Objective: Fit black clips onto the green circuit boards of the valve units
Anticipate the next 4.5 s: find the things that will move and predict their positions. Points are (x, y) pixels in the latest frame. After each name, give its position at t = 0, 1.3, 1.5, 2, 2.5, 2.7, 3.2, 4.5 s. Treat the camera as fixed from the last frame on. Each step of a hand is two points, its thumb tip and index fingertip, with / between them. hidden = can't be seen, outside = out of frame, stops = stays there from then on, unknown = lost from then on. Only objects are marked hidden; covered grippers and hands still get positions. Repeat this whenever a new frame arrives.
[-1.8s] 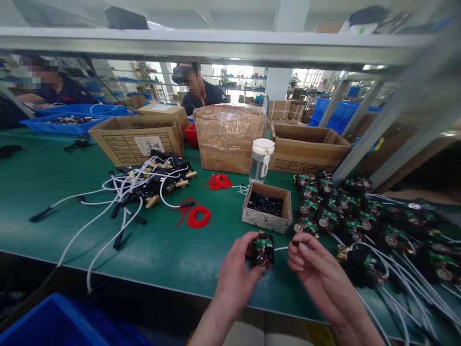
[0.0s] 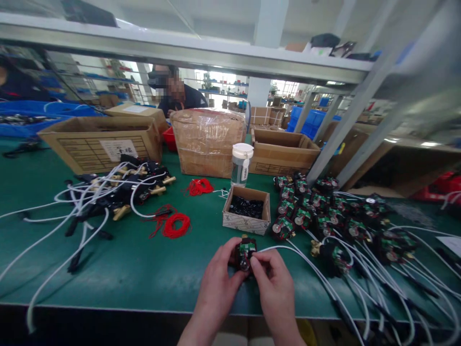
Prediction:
black valve unit with green circuit board and white cable: (245, 255) (244, 261) (245, 260) (251, 262) (300, 265) (318, 261) (325, 259) (331, 236)
right hand: (254, 257)/(252, 261) (253, 256)/(253, 260) (253, 254)/(253, 258) (266, 269)/(262, 262) (320, 295)/(313, 295) (340, 291)/(330, 293) (322, 278)/(353, 260) (332, 241)/(354, 233)

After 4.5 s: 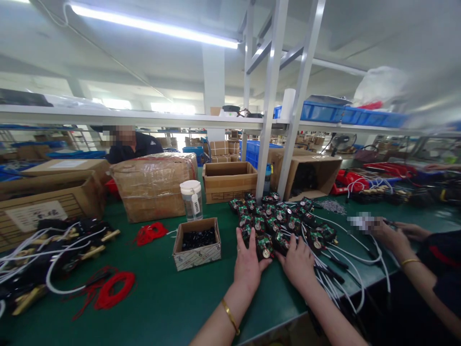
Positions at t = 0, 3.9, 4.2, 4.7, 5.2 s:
black valve unit with green circuit board and white cable: hidden (158, 272) (187, 283) (195, 303) (200, 286)
left hand: (267, 261)/(253, 230) (152, 291)/(165, 286) (189, 312)/(199, 301) (193, 328)/(189, 282) (205, 306)/(203, 268)
right hand: (281, 250)/(293, 236) (196, 315)/(201, 332) (223, 287)/(225, 300) (235, 281)/(237, 290) (215, 297)/(214, 307)

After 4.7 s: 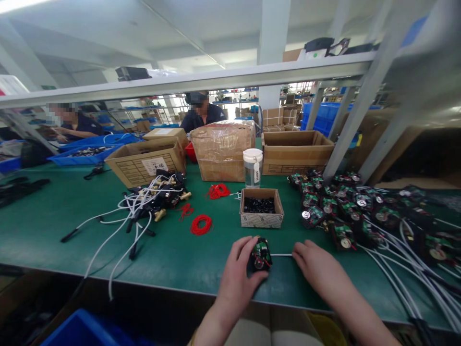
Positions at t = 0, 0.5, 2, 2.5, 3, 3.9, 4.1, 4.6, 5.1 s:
black valve unit with green circuit board and white cable: (261, 256) (267, 245) stops
short red wire: hidden hidden hidden (202, 224) (241, 254) (268, 264) (271, 278) (268, 257) (266, 238)
left hand: (258, 272)/(256, 238) (268, 260)/(268, 231) (208, 220)/(211, 223) (208, 214)/(203, 216) (242, 241)/(236, 240) (263, 280)/(270, 261) (265, 284)/(271, 283) (260, 257)/(265, 259) (257, 238)/(262, 240)
right hand: (296, 251)/(297, 259) (279, 258)/(278, 265) (287, 257)/(282, 252) (281, 261)/(276, 255) (255, 261)/(247, 263) (273, 271)/(269, 278) (276, 281)/(271, 291) (278, 258)/(276, 265) (273, 239)/(271, 244)

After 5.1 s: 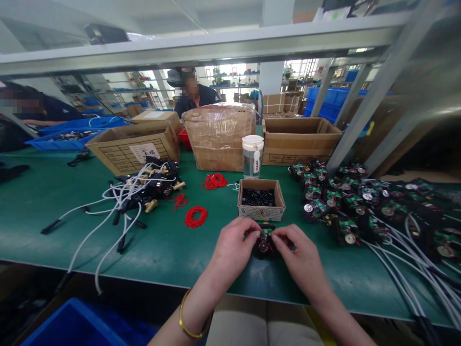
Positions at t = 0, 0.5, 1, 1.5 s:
right hand: (274, 235)/(272, 240) (275, 229)/(270, 232) stops

